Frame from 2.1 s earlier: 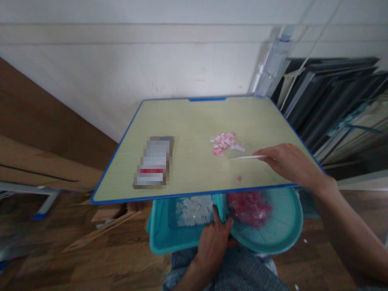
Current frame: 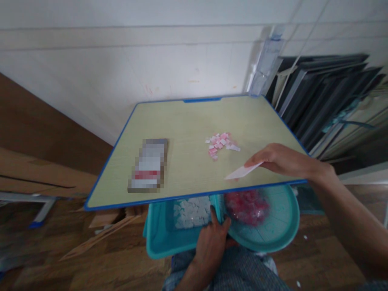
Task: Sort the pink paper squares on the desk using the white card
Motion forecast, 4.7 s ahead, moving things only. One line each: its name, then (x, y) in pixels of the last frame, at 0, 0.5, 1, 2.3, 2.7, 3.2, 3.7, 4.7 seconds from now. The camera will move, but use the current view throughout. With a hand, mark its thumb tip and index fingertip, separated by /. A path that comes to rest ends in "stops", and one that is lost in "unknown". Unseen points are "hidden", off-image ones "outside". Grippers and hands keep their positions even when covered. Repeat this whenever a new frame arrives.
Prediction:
white card: (244, 171) (258, 181) hidden (254, 150) (252, 148) (252, 139) hidden hidden
small bunch of white paper squares: (234, 147) (234, 147) (234, 147) (233, 149) (232, 155) (232, 158) (228, 162) (216, 176)
right hand: (254, 166)/(243, 170) (270, 177)/(260, 181) unknown

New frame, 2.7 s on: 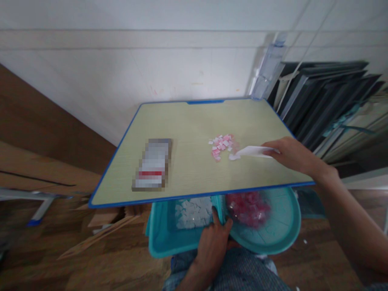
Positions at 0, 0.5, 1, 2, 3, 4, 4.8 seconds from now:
white card: (255, 150) (255, 141) hidden hidden (261, 171) (246, 173) (245, 178)
small bunch of white paper squares: (235, 157) (235, 159) (232, 163) (221, 176) stops

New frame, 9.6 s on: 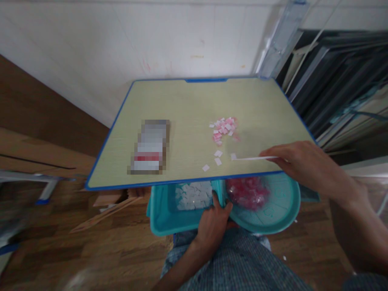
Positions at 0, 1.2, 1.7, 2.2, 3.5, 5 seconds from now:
white card: hidden (250, 155) (240, 156) (243, 158) (196, 165) (254, 144)
small bunch of white paper squares: hidden (219, 165) (214, 168) (213, 169) (187, 177) hidden

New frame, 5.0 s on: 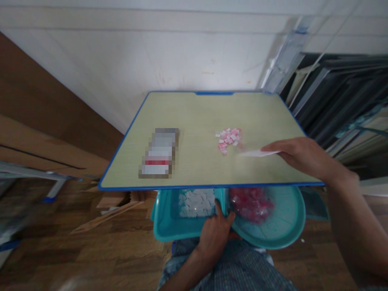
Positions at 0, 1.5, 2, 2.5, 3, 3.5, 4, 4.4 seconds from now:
white card: (258, 154) (268, 152) (262, 154) (261, 152) (249, 158) (258, 163) (240, 164) (255, 162)
small bunch of pink paper squares: (239, 146) (248, 158) (248, 160) stops
white paper square: hidden hidden (237, 149) (237, 149) (229, 167) (233, 168) (227, 170) (221, 172)
right hand: (278, 151)/(262, 152) (284, 146)/(270, 148) (279, 148)/(265, 151) (277, 147)/(265, 151) (268, 151)/(253, 154) (274, 155)/(259, 161) (252, 163)/(241, 165) (270, 159)/(256, 163)

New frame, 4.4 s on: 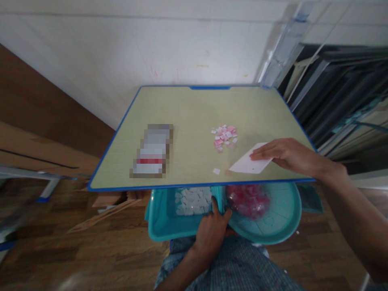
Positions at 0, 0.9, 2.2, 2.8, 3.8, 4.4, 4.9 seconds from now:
white card: (251, 159) (278, 137) (252, 164) (260, 169) (275, 168) (241, 143) (255, 140)
small bunch of pink paper squares: (247, 158) (247, 158) (265, 172) (275, 182) hidden hidden hidden
right hand: (267, 157)/(252, 161) (282, 136)/(276, 132) (256, 162)/(248, 156) (267, 167)/(259, 161) (290, 171)/(285, 172) (253, 141)/(247, 140) (267, 140)/(261, 141)

